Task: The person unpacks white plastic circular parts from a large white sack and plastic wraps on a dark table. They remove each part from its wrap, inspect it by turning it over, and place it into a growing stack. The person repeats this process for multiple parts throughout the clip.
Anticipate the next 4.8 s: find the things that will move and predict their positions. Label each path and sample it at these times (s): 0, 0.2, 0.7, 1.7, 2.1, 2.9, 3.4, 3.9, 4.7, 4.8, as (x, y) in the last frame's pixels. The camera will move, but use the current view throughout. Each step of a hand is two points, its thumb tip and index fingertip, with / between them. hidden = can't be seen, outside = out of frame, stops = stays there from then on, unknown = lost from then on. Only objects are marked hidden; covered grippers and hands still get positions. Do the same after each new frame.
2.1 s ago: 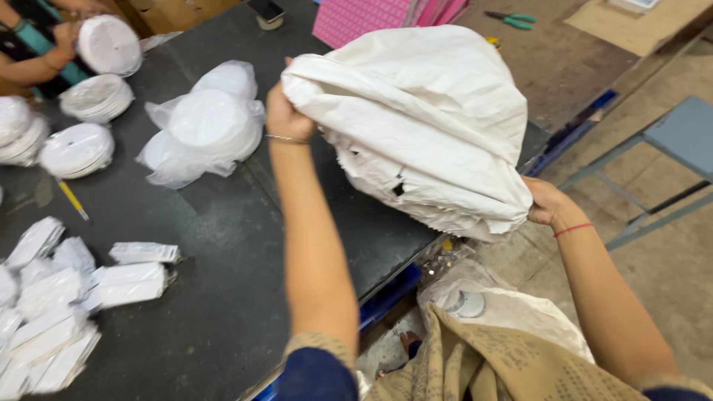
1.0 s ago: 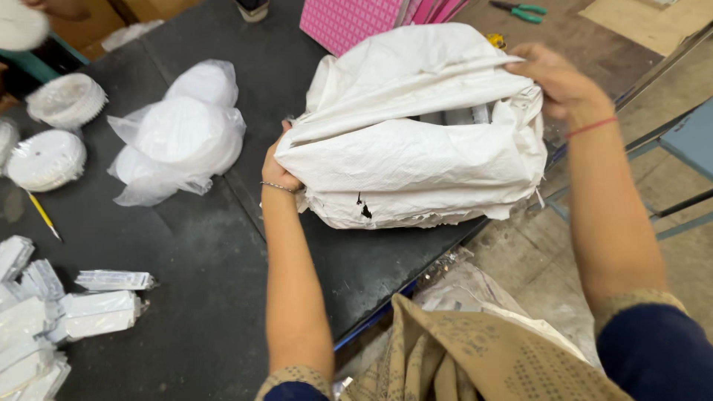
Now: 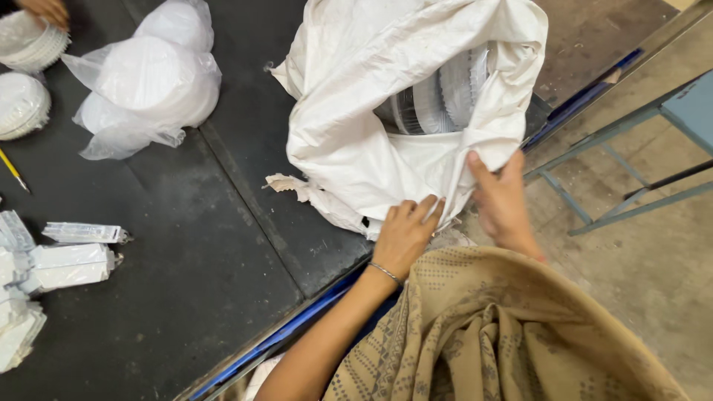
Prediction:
large white sack: (410, 106) (414, 96) (414, 83) (390, 106) (431, 122) (405, 114) (404, 97) (414, 105) (426, 93) (426, 93)
white round ribbed plastic part: hidden hidden hidden (396, 92) (396, 92) (396, 92) (396, 92) (396, 92) (413, 110) (353, 158)
clear plastic wrap: hidden hidden hidden hidden hidden hidden hidden (438, 102) (432, 126) (377, 179)
left hand: (428, 229)/(441, 201) (430, 210)/(418, 184) (289, 145)/(303, 126) (364, 58)/(371, 32) outside (325, 149)/(324, 117) (353, 50)/outside (393, 208)/(398, 170) (332, 258)/(335, 243) (299, 251)/(311, 236)
right hand: (485, 155)/(494, 139) (503, 143)/(491, 125) (511, 141)/(492, 121) (443, 117)/(462, 101) (509, 95)/(488, 90) (523, 96)/(539, 90) (395, 189)/(403, 190) (499, 92)/(521, 56) (431, 171)/(442, 144) (394, 235)/(391, 211)

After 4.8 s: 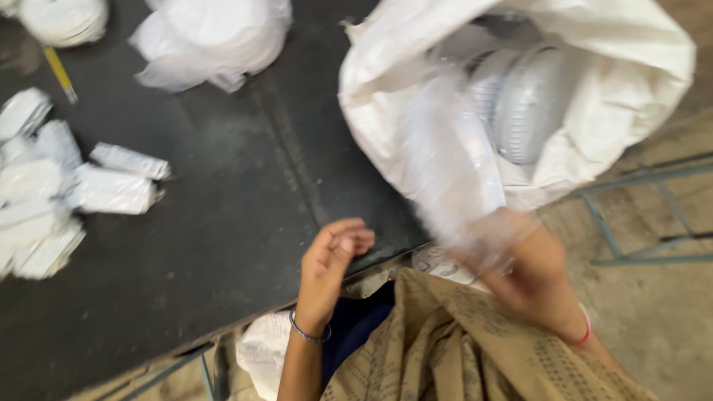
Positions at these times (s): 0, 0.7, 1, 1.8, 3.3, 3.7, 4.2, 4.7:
white round ribbed plastic part: (451, 162) (258, 216) (239, 209) (241, 217) stops
clear plastic wrap: (457, 184) (284, 221) (262, 217) (241, 220) stops
pile of wrapped white rectangular packets: (61, 184) (61, 184) (61, 184) (61, 184) outside outside outside outside
left hand: (351, 236)/(362, 221) (229, 231)/(229, 211) (219, 231)/(212, 214) (196, 235)/(177, 218) (57, 200)/(42, 210) (110, 90)/(57, 73) (63, 98)/(47, 98) (33, 151)/(20, 142)
right hand: (463, 247)/(470, 224) (342, 204)/(334, 206) (319, 201)/(312, 200) (314, 221)/(315, 192) (329, 234)/(329, 210) (357, 241)/(355, 215) (327, 249)/(325, 221) (314, 243)/(314, 219)

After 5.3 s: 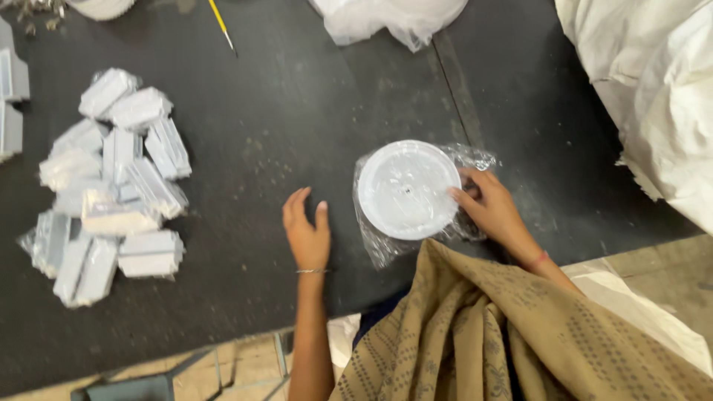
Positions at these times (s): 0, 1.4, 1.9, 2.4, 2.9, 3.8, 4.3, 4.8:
white round ribbed plastic part: (409, 189) (440, 173) (440, 223) (448, 202) (448, 200) (390, 191) (352, 187) (354, 175)
clear plastic wrap: (421, 200) (339, 210) (376, 208) (376, 208) (376, 208) (372, 232) (385, 243) (386, 239)
left hand: (321, 202)/(306, 189) (290, 228)/(300, 211) (390, 215)/(401, 200) (413, 228)/(415, 200) (414, 228)/(416, 197) (355, 199)/(354, 186) (349, 191)/(361, 186) (354, 193)/(365, 195)
right hand: (454, 193)/(461, 174) (488, 171)/(502, 149) (482, 193)/(488, 186) (479, 166)/(481, 158) (479, 161)/(479, 154) (432, 178)/(433, 154) (389, 212)/(375, 175) (377, 201)/(362, 165)

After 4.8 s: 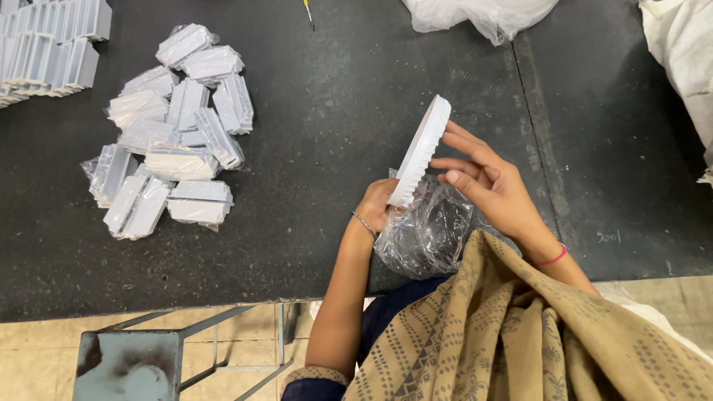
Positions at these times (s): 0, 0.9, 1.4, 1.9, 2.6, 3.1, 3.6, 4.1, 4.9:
white round ribbed plastic part: (421, 151) (442, 149) (444, 133) (323, 155) (334, 163) stops
clear plastic wrap: (426, 232) (431, 230) (436, 214) (429, 203) (465, 227) (677, 355) (627, 333) (589, 278) (596, 260)
left hand: (401, 181)/(411, 185) (410, 178)/(421, 186) (391, 174)/(401, 168) (446, 221)/(431, 186) (451, 188)/(453, 168) (646, 322)/(659, 289) (637, 302)/(635, 284) (605, 287)/(591, 251) (562, 258)/(557, 238)
right hand: (451, 174)/(441, 136) (504, 132)/(485, 123) (490, 128)/(485, 112) (373, 173)/(369, 158) (479, 247)/(481, 204) (693, 383)/outside (652, 358)/(652, 344) (595, 278)/(575, 247) (620, 301)/(613, 262)

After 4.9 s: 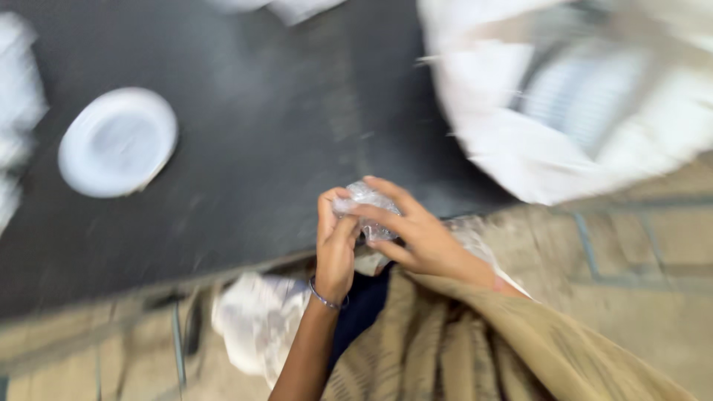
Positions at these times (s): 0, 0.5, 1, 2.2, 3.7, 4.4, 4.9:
clear plastic wrap: (370, 209) (553, 38) hidden hidden hidden hidden hidden
white round ribbed plastic part: hidden hidden (589, 95) (357, 148) (238, 159) (232, 162) (225, 174)
white round ribbed plastic part: hidden hidden (604, 56) hidden (35, 117) (52, 122) hidden
clear plastic wrap: hidden hidden (576, 90) (343, 155) (228, 164) (228, 162) (247, 168)
left hand: (353, 213)/(347, 195) (479, 107)/(473, 64) (467, 97)/(476, 37) (300, 163)/(332, 165) (223, 183)/(205, 133) (192, 139)/(191, 137) (217, 142)/(219, 143)
right hand: (382, 240)/(364, 206) (556, 75)/(568, 45) (599, 33)/(643, 10) (295, 268)/(297, 254) (261, 156)/(266, 146) (252, 160)/(252, 130) (292, 150)/(286, 144)

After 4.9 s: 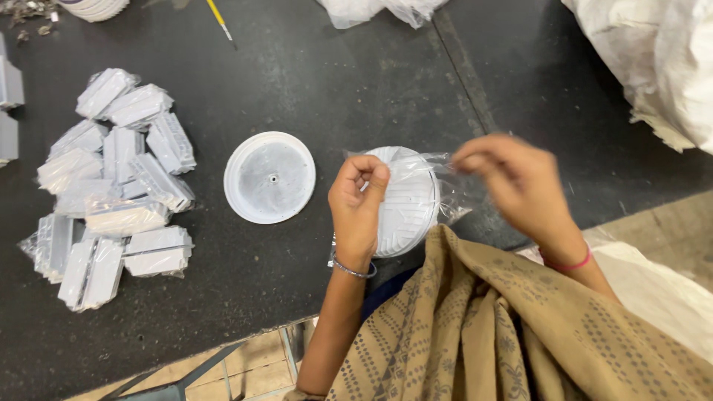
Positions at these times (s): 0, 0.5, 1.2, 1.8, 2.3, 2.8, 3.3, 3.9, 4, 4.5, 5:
white round ribbed plastic part: (396, 200) (401, 195) (416, 192) (429, 155) (430, 148) (468, 149) (462, 129) (390, 178) (394, 175) (383, 165) (382, 166)
white round ribbed plastic part: hidden hidden hidden (389, 182) (398, 160) stops
clear plastic wrap: (418, 192) (434, 189) (426, 184) (315, 236) (375, 246) (377, 246) (374, 260) (366, 278) (363, 276) (355, 269) (355, 264)
left hand: (385, 169)/(382, 169) (373, 173)/(363, 162) (344, 202)/(343, 202) (231, 242)/(243, 244) (363, 216)/(370, 176) (402, 205)/(393, 182) (362, 192)/(363, 190) (362, 212)/(360, 185) (363, 209)/(363, 185) (343, 194)/(352, 176) (324, 187)/(356, 181)
right hand: (468, 167)/(460, 162) (458, 179)/(454, 163) (442, 184)/(449, 160) (457, 145)/(459, 133) (467, 137)/(469, 124) (520, 134)/(504, 135) (508, 155)/(502, 144) (442, 186)/(444, 153) (449, 175)/(451, 145) (445, 161)/(439, 139) (439, 137)/(429, 132)

